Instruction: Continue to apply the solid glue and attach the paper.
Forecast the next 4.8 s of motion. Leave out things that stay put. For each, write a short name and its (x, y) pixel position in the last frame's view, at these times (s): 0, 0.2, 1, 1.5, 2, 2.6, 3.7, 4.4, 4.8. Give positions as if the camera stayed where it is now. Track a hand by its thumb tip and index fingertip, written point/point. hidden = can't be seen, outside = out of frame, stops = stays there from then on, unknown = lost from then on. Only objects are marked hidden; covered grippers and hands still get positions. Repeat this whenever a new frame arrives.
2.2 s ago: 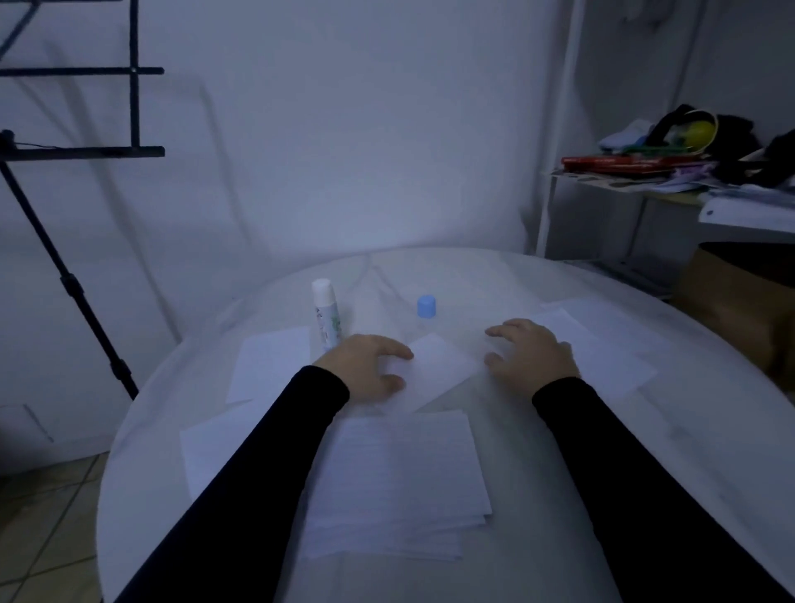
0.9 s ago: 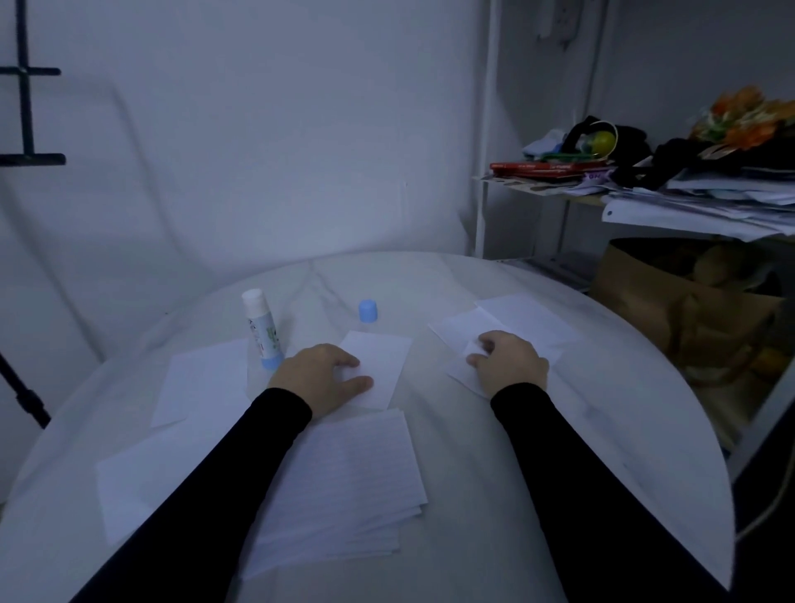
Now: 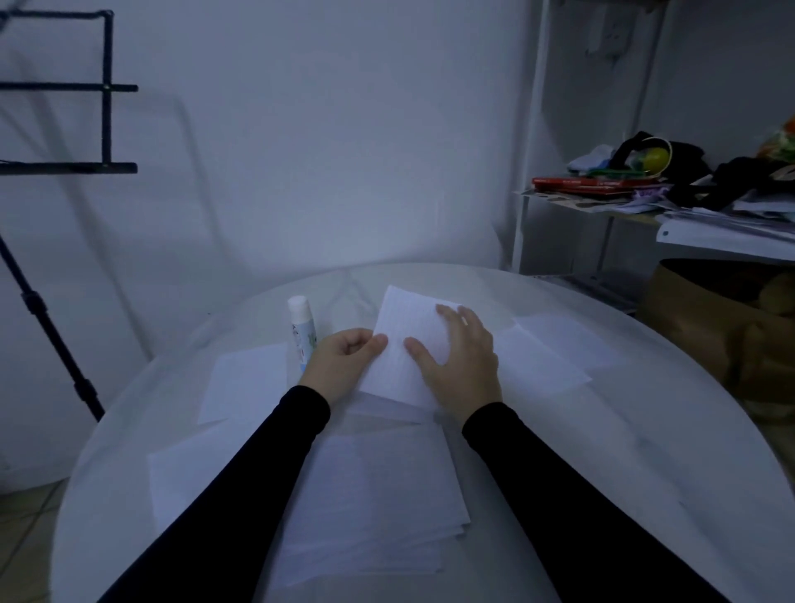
small white lined paper sheet: (411, 348) (402, 355) (400, 377) (393, 380) (397, 377) (384, 381) (399, 381) (395, 377) (389, 375)
left hand: (385, 336)/(389, 352) (374, 340)/(379, 354) (377, 368)/(367, 364) (397, 382)/(377, 361) (399, 370)/(385, 367) (373, 374)/(359, 374) (392, 383)/(385, 363) (316, 346)/(292, 364) (316, 345)/(301, 339)
right hand: (409, 338)/(439, 305) (429, 344)/(445, 317) (427, 359)/(435, 350) (421, 368)/(403, 354) (402, 372)/(396, 351) (396, 381)/(399, 357) (422, 382)/(412, 361) (411, 385)/(452, 360) (416, 382)/(436, 364)

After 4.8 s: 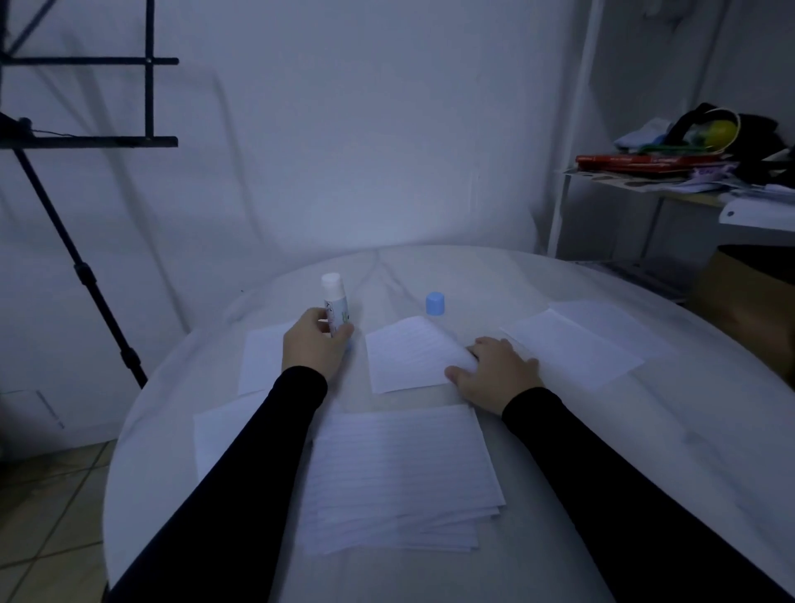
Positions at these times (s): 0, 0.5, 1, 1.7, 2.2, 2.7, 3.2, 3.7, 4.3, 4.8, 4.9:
white and blue glue stick: (337, 307) (346, 308) (350, 307) (350, 307) (350, 307) (350, 307) (350, 307) (378, 309) (443, 317) (426, 319) (415, 321)
small white lined paper sheet: (420, 356) (424, 352) (424, 315) (400, 382) (408, 448) (411, 456) stops
small white paper sheet: (263, 358) (263, 358) (263, 358) (263, 358) (263, 358) (263, 358) (273, 337) (282, 341) (402, 341) (389, 352) (389, 352)
small white paper sheet: (225, 428) (225, 428) (225, 428) (225, 428) (225, 428) (225, 428) (225, 428) (225, 428) (258, 378) (306, 391) (298, 395)
left hand: (348, 323)/(333, 317) (356, 322)/(343, 316) (368, 310)/(356, 332) (344, 382)/(326, 384) (362, 421)/(352, 410) (324, 355)/(315, 358) (302, 350)/(287, 347) (309, 348)/(298, 347) (406, 358)/(401, 340) (366, 364)/(361, 337) (352, 384)/(351, 350)
right hand: (448, 364)/(467, 347) (467, 340)/(476, 324) (469, 318)/(468, 321) (451, 364)/(475, 381) (446, 403)/(456, 407) (448, 353)/(452, 351) (350, 322)/(368, 295) (376, 325)/(380, 304) (439, 335)/(444, 314) (424, 334)/(428, 313) (416, 334)/(419, 315)

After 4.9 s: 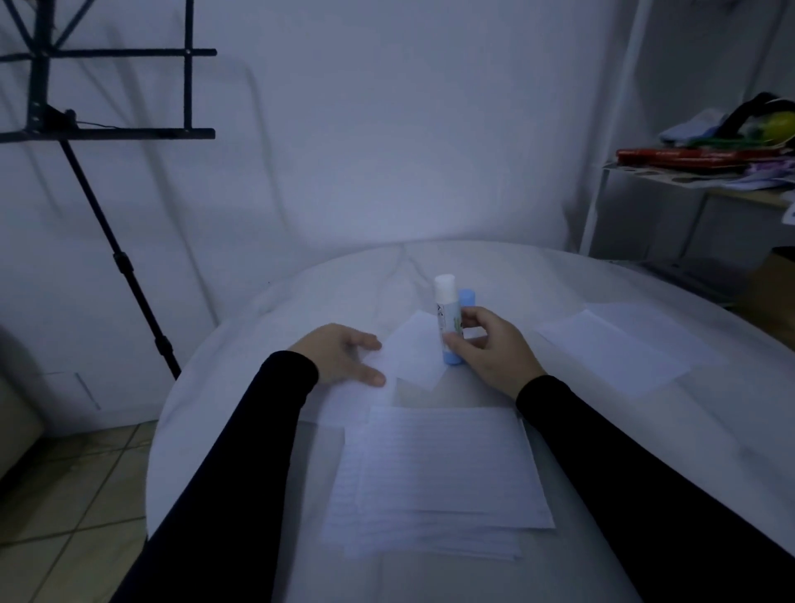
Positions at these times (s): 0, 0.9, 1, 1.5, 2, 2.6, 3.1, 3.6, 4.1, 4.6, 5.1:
white and blue glue stick: (448, 320) (471, 313) (470, 312) (428, 303) (429, 323) (448, 342) (433, 338) (407, 329) (387, 319) (423, 269) (439, 288)
small white paper sheet: (417, 349) (437, 350) (440, 351) (453, 358) stops
small white paper sheet: (343, 394) (291, 385) stops
left hand: (383, 381)/(381, 346) (441, 366)/(425, 341) (450, 363)/(433, 336) (413, 304)/(410, 316) (433, 305)/(423, 294) (464, 329)/(458, 314) (448, 322)/(442, 307) (421, 314)/(418, 298) (393, 308)/(390, 294) (437, 257)/(420, 245) (449, 279)/(423, 257)
right hand: (449, 332)/(452, 313) (465, 328)/(472, 309) (463, 328)/(470, 309) (473, 354)/(481, 327) (464, 362)/(476, 337) (457, 369)/(471, 334) (457, 370)/(471, 335) (458, 371)/(470, 336) (458, 371)/(470, 336) (459, 360)/(476, 332) (458, 365)/(468, 340)

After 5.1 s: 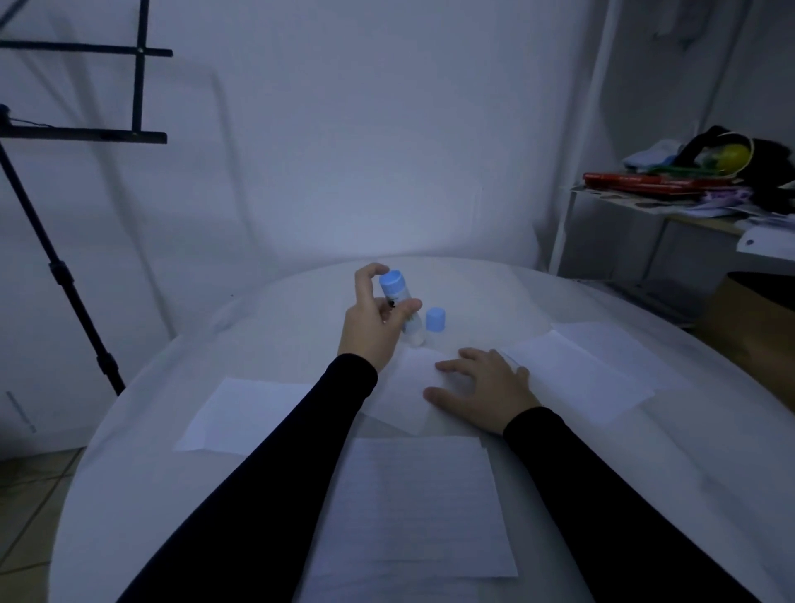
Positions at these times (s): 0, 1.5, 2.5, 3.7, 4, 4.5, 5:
white and blue glue stick: (404, 308) (439, 322) (389, 308) (384, 319) (379, 318) (423, 343) (429, 351)
left hand: (415, 299)/(388, 275) (446, 314)/(438, 280) (397, 302)/(394, 268) (395, 306)/(380, 272) (389, 303)/(375, 270) (436, 331)/(429, 292) (441, 339)/(438, 298)
right hand: (424, 389)/(435, 362) (419, 395)/(432, 370) (420, 396)/(433, 369) (414, 386)/(426, 360) (394, 390)/(419, 378) (446, 379)/(446, 359) (442, 382)/(444, 358)

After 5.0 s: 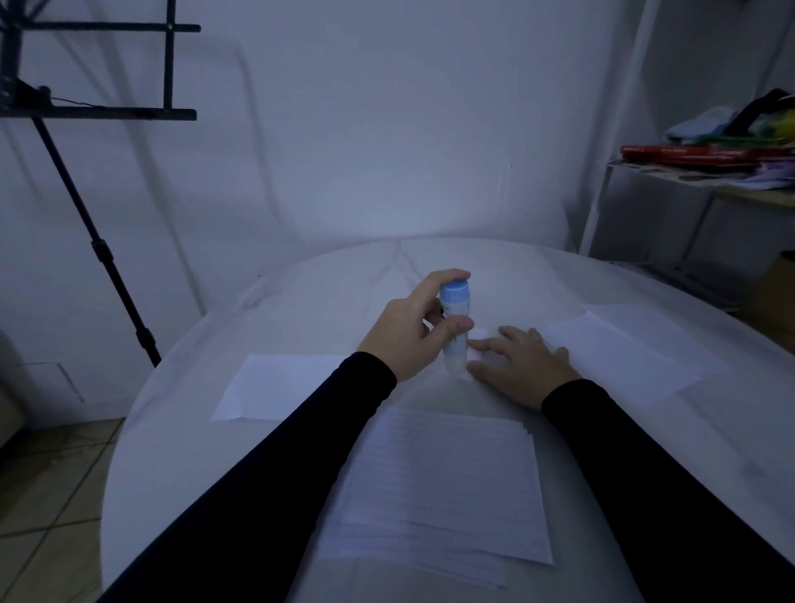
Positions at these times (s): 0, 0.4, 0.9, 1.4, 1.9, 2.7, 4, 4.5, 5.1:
white and blue glue stick: (455, 327) (454, 330) (438, 324) (387, 313) (362, 294) (461, 289) (415, 293) (386, 288) (346, 316)
left hand: (467, 315)/(464, 273) (466, 318)/(467, 275) (448, 313)/(451, 271) (395, 304)/(397, 273) (368, 285)/(365, 251) (465, 280)/(461, 246) (416, 283)/(418, 251) (389, 278)/(389, 249) (353, 326)/(335, 306)

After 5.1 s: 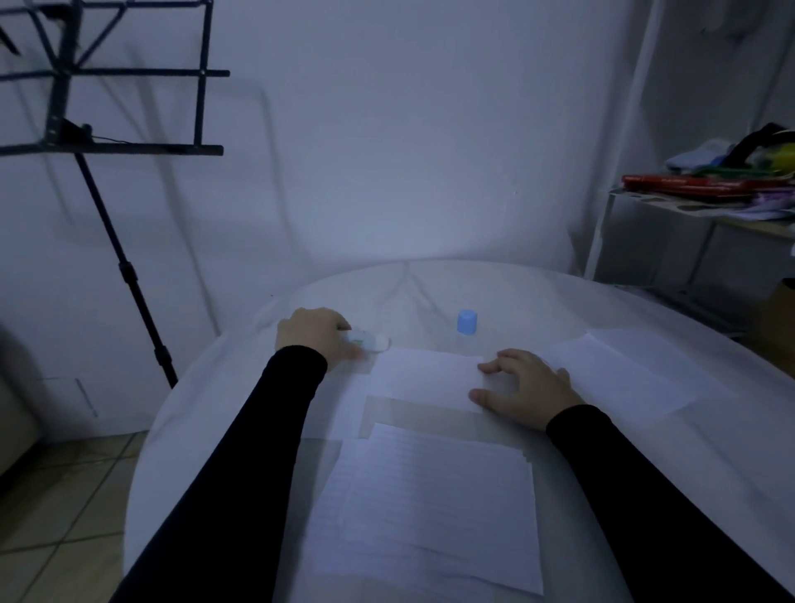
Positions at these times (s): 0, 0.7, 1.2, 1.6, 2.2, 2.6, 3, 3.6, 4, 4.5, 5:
white and blue glue stick: (359, 339) (353, 321) (369, 319) stops
small white paper sheet: (430, 379) (430, 379) (442, 372) (459, 370) (473, 380) (460, 396) (460, 396) hidden hidden hidden hidden
small white paper sheet: (617, 379) (617, 379) (617, 379) (605, 366) (571, 353) (491, 338) (476, 346) (470, 373) (471, 378) (462, 372) (467, 386)
left hand: (364, 347)/(346, 328) (367, 326)/(352, 324) (412, 296)/(403, 295) (457, 376)/(431, 358) (462, 390)/(454, 370) (468, 330)/(456, 336) (419, 330)/(423, 327) (414, 347)/(409, 338) (417, 356)/(408, 346) (460, 376)/(449, 355) (463, 379)/(461, 360)
right hand: (469, 388)/(478, 362) (475, 383)/(486, 359) (477, 374)/(494, 352) (546, 378)/(575, 358) (566, 364)/(567, 345) (493, 348)/(494, 326) (511, 346)/(536, 322) (514, 364)/(519, 351) (514, 370)/(520, 353) (467, 386)/(471, 363) (467, 391)/(466, 359)

